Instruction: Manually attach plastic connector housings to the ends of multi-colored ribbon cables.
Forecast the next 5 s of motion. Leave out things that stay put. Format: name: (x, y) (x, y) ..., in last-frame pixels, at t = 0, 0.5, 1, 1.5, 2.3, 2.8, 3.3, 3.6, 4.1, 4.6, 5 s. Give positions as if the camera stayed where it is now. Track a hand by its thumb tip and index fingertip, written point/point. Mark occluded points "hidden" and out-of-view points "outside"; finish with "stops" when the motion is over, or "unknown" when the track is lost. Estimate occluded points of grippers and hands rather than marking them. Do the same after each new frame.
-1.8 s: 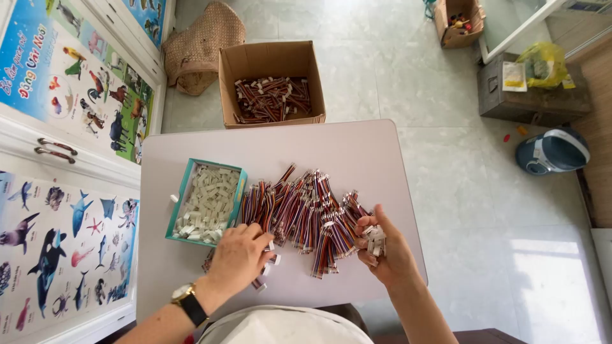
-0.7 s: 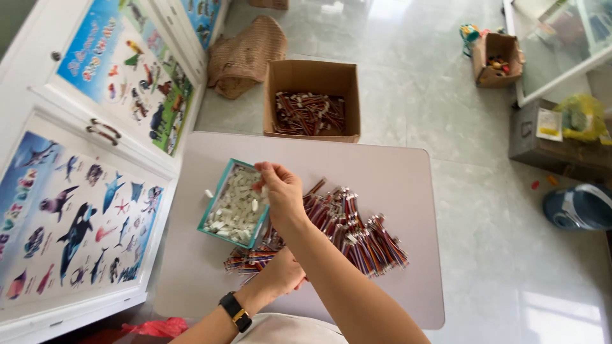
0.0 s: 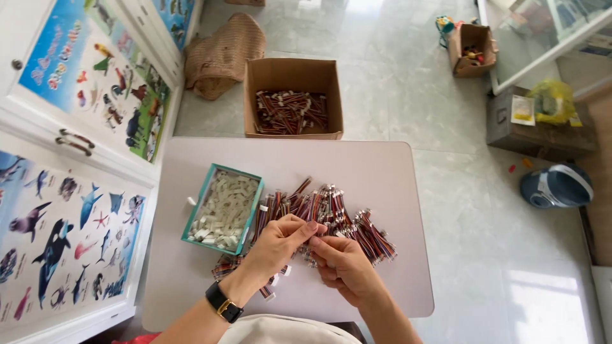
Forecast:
multi-colored ribbon cable: (315, 226) (331, 217) (330, 275) (322, 266) (310, 282) (296, 282) (298, 274) (295, 270) (296, 264) (313, 257) (326, 251)
handful of white connector housings: hidden hidden hidden (373, 264) (358, 283) (373, 288) (374, 285) (375, 283) (370, 258) (365, 257) (363, 261)
white connector housing: hidden hidden hidden (338, 243) (335, 261) (337, 270) (339, 265) (339, 260) (337, 255) stops
left hand: (315, 225)/(325, 233) (335, 244)/(345, 236) (350, 267)/(350, 279) (334, 254)/(342, 266) (329, 276)/(336, 282) (330, 281)/(326, 291) (330, 272)/(327, 284) (332, 272)/(323, 282) (329, 265)/(322, 274) (334, 256)/(326, 274) (325, 260)/(318, 277)
right hand: (317, 241)/(321, 255) (331, 251)/(330, 267) (353, 238)/(336, 239) (369, 248)/(356, 244) (343, 260)/(331, 250) (348, 269)/(339, 262) (348, 266)/(341, 258) (349, 260)/(340, 253) (346, 257)/(338, 249) (339, 253)/(336, 249) (338, 257)/(335, 252)

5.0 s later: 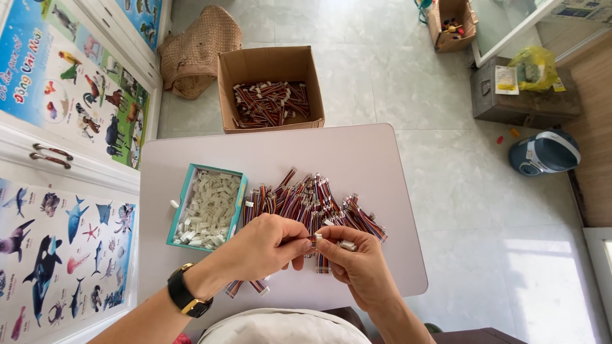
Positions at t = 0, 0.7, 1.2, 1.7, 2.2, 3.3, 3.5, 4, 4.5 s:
multi-colored ribbon cable: (308, 240) (313, 228) (313, 241) hidden hidden hidden hidden hidden hidden
multi-colored ribbon cable: hidden hidden hidden hidden (331, 253) (324, 253) (323, 256) (312, 262) (299, 251)
handful of white connector housings: (347, 246) (353, 237) (350, 243) hidden hidden hidden hidden (364, 260) (363, 267)
white connector housing: (318, 238) (325, 227) (322, 234) hidden hidden hidden hidden hidden hidden
left hand: (306, 248)/(300, 266) (313, 239)/(308, 236) (309, 242)/(313, 234) (274, 253)/(271, 246) (324, 265)/(312, 269) (342, 240)/(349, 246) (340, 239)/(348, 246) (331, 256)/(340, 254) (321, 240)/(330, 239)
right hand: (321, 244)/(318, 239) (331, 231)/(327, 227) (326, 240)/(324, 234) (337, 263)/(345, 272) (343, 260)/(343, 269) (360, 225)/(345, 228) (349, 227)/(340, 227) (351, 227)/(341, 225) (337, 245)/(330, 237)

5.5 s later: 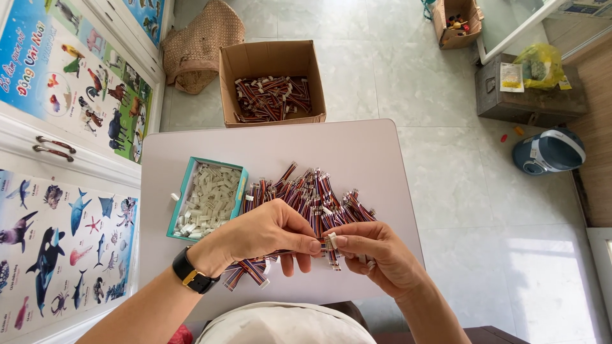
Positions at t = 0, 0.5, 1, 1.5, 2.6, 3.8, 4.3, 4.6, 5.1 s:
multi-colored ribbon cable: (285, 251) (285, 253) (307, 245) (313, 245) hidden hidden hidden hidden hidden
multi-colored ribbon cable: hidden hidden hidden hidden hidden (324, 245) (325, 229) (318, 229) (317, 238)
handful of white connector housings: (364, 259) (366, 259) (362, 244) (358, 245) hidden (357, 276) hidden hidden hidden
left hand: (318, 250)/(315, 259) (319, 250)/(315, 259) (318, 254)/(315, 262) (316, 249)/(308, 261) (301, 248)/(304, 246) (319, 234)/(333, 239) (330, 249)/(343, 244) (320, 221)/(332, 219) (320, 224)/(333, 223)
right hand: (340, 241)/(329, 236) (340, 239)/(331, 232) (336, 245)/(331, 239) (330, 244)/(327, 239) (356, 248)/(356, 251) (336, 251)/(342, 267) (334, 256)/(330, 262) (324, 253)/(312, 257) (329, 266)/(318, 264)

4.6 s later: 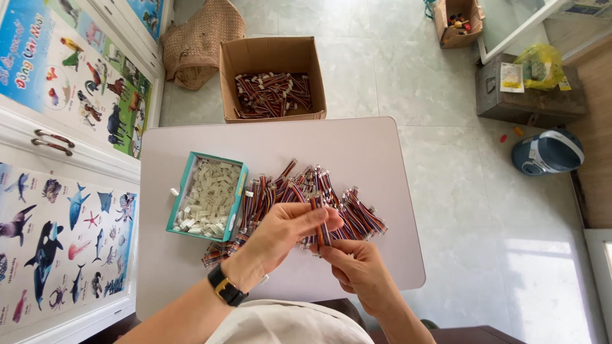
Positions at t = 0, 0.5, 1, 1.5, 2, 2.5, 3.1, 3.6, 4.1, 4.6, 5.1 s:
multi-colored ribbon cable: (320, 225) (320, 233) (314, 247) (312, 252) (315, 244) (294, 250) (309, 243) (314, 239) (305, 237) hidden hidden
handful of white connector housings: hidden hidden (369, 253) (371, 246) (366, 242) (361, 239) (360, 239) (353, 237) hidden hidden hidden
white connector housing: hidden hidden hidden (343, 231) (340, 243) (339, 243) (334, 242) (327, 238) (316, 238) hidden hidden
left hand: (323, 216)/(334, 214) (323, 218)/(336, 218) (332, 230)/(340, 234) (333, 245)/(340, 247) (332, 251)/(335, 259) (325, 248)/(322, 257) (324, 254)/(323, 260) (318, 241)/(310, 257) (310, 245)/(302, 260) (285, 240)/(287, 231) (333, 243)/(329, 255)
right hand: (326, 249)/(314, 253) (331, 261)/(319, 260) (357, 213)/(334, 208) (350, 239)/(341, 219) (344, 243)/(334, 238) (346, 243)/(336, 234) (344, 243)/(336, 234) (331, 240)/(329, 232) (324, 238)/(320, 233) (351, 251)/(357, 251) (352, 242)/(351, 255)

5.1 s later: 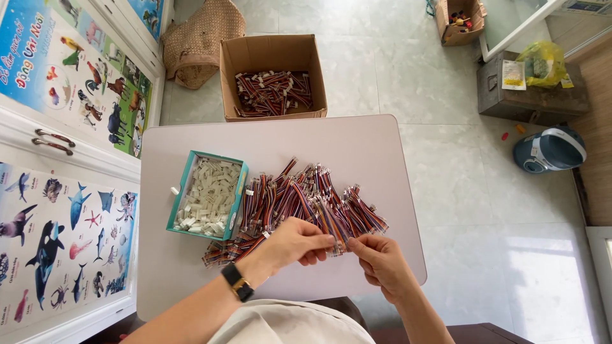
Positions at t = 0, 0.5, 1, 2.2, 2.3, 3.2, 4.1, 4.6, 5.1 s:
multi-colored ribbon cable: (332, 225) (321, 216) (317, 254) (297, 249) (296, 249) (280, 252) (298, 249) (292, 258) (306, 239)
handful of white connector housings: hidden hidden hidden (353, 258) (349, 241) (356, 241) (350, 248) (358, 243) (347, 243)
white connector housing: hidden hidden hidden (326, 237) (324, 236) (322, 243) (317, 250) (324, 243) (318, 240)
left hand: (333, 241)/(330, 252) (329, 228)/(338, 222) (336, 242)/(343, 250) (316, 248)/(324, 252) (316, 246)/(322, 251) (312, 251)/(307, 261) (312, 257)/(305, 266) (316, 245)/(311, 262) (309, 245)/(300, 264)
right hand: (353, 240)/(352, 253) (329, 241)/(323, 249) (343, 221)/(332, 227) (337, 233)/(340, 236) (330, 242)/(321, 228) (330, 243)/(322, 236) (321, 254)/(318, 243) (331, 244)/(327, 236) (320, 243)/(318, 236)

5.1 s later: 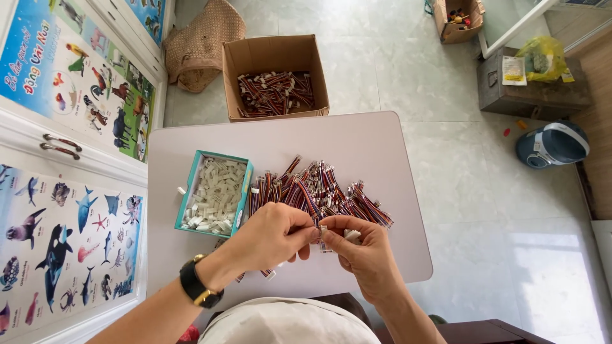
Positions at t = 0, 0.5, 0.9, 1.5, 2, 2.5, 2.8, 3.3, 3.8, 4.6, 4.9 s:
multi-colored ribbon cable: (312, 231) (300, 236) (302, 224) (293, 228) (206, 185) stops
multi-colored ribbon cable: hidden hidden hidden hidden hidden (325, 228) (326, 224) (322, 257) (300, 249) (286, 246) (284, 246)
handful of white connector housings: (352, 235) (341, 241) (342, 230) (337, 233) hidden hidden hidden hidden (352, 248) (360, 252) (366, 256)
white connector housing: (323, 232) (311, 237) (313, 222) (308, 230) hidden hidden hidden hidden hidden hidden hidden
left hand: (314, 237)/(306, 256) (300, 243)/(297, 257) (297, 227)/(294, 231) (301, 233)/(303, 236) (273, 201)/(271, 174) (329, 245)/(331, 251) (328, 219)/(337, 221) (341, 241)/(344, 250) (320, 241)/(326, 246) (316, 240)/(314, 249) (316, 242)/(314, 251)
right hand: (325, 235)/(323, 229) (312, 244)/(308, 235) (319, 229)/(316, 221) (310, 235)/(309, 230) (344, 245)/(357, 241) (340, 246)/(339, 256) (330, 253)/(324, 260) (340, 222)/(332, 225) (338, 227)/(327, 218) (337, 234)/(327, 230) (340, 238)/(330, 230)

